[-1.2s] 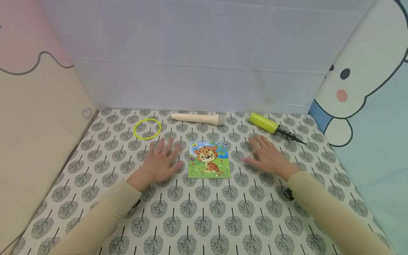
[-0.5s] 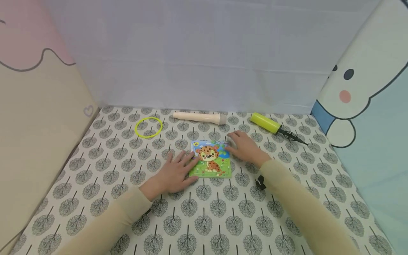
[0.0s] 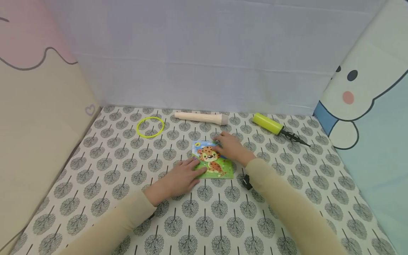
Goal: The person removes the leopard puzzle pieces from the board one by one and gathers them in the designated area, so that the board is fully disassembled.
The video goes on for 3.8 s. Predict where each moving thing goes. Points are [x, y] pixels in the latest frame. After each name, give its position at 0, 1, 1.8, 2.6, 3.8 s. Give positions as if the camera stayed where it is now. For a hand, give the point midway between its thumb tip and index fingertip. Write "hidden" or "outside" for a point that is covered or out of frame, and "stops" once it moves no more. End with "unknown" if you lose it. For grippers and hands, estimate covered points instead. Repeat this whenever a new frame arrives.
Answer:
right hand: [211, 145] [197, 148] [197, 148] [197, 147] [199, 143]

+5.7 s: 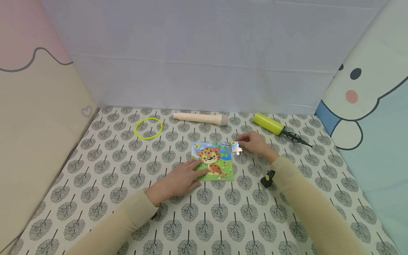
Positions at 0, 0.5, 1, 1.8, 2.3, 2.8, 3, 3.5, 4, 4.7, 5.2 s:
puzzle piece with leopard forehead: [211, 149] [211, 149] [211, 149] [211, 149] [209, 149] [210, 150] [210, 150] [211, 150] [213, 147] [232, 147] [246, 148]
right hand: [236, 142] [235, 143] [226, 143] [205, 149] [206, 148] [206, 145] [207, 145] [209, 144] [213, 141] [232, 141] [246, 143]

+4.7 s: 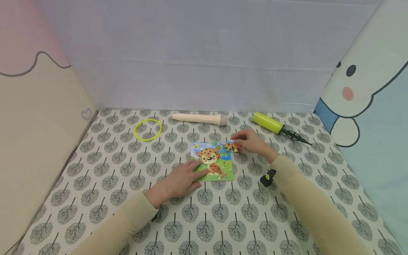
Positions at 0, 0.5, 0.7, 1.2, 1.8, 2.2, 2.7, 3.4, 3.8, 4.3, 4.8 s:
puzzle piece with leopard forehead: [231, 147] [245, 147] [249, 148] [254, 147] [251, 147] [250, 147] [253, 146] stops
right hand: [231, 141] [246, 142] [249, 142] [254, 142] [251, 141] [251, 142] [243, 140] [219, 146] [215, 149] stops

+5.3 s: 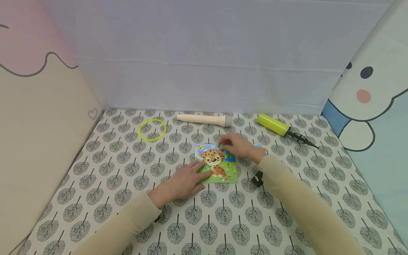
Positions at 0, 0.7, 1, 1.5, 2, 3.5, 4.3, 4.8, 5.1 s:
puzzle piece with blue sky and leaves: [227, 151] [229, 150] [231, 151] [249, 149] [268, 150] [271, 151] stops
right hand: [219, 147] [224, 145] [225, 143] [246, 143] [263, 142] [266, 144] [242, 144] [211, 151] [202, 154]

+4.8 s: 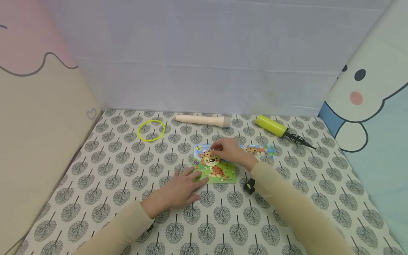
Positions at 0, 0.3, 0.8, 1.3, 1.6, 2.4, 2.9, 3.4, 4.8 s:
green puzzle piece with butterfly: [199, 163] [199, 163] [198, 163] [199, 162] [199, 162] [200, 162] [199, 162] [204, 159] [241, 162]
right hand: [210, 151] [201, 155] [198, 157] [197, 159] [198, 159] [198, 159] [197, 160] [201, 153] [236, 157]

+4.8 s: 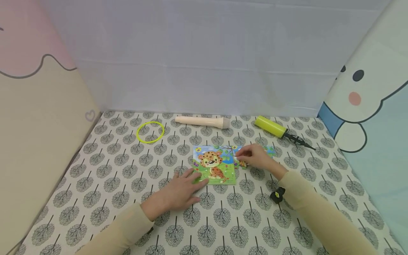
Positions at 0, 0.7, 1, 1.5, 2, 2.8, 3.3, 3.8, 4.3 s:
puzzle piece with leopard smile: [214, 164] [214, 164] [214, 164] [214, 164] [213, 164] [213, 164] [215, 162] [236, 163] [252, 164]
right hand: [236, 158] [235, 157] [233, 155] [221, 160] [211, 158] [210, 158] [214, 153] [235, 153] [250, 154]

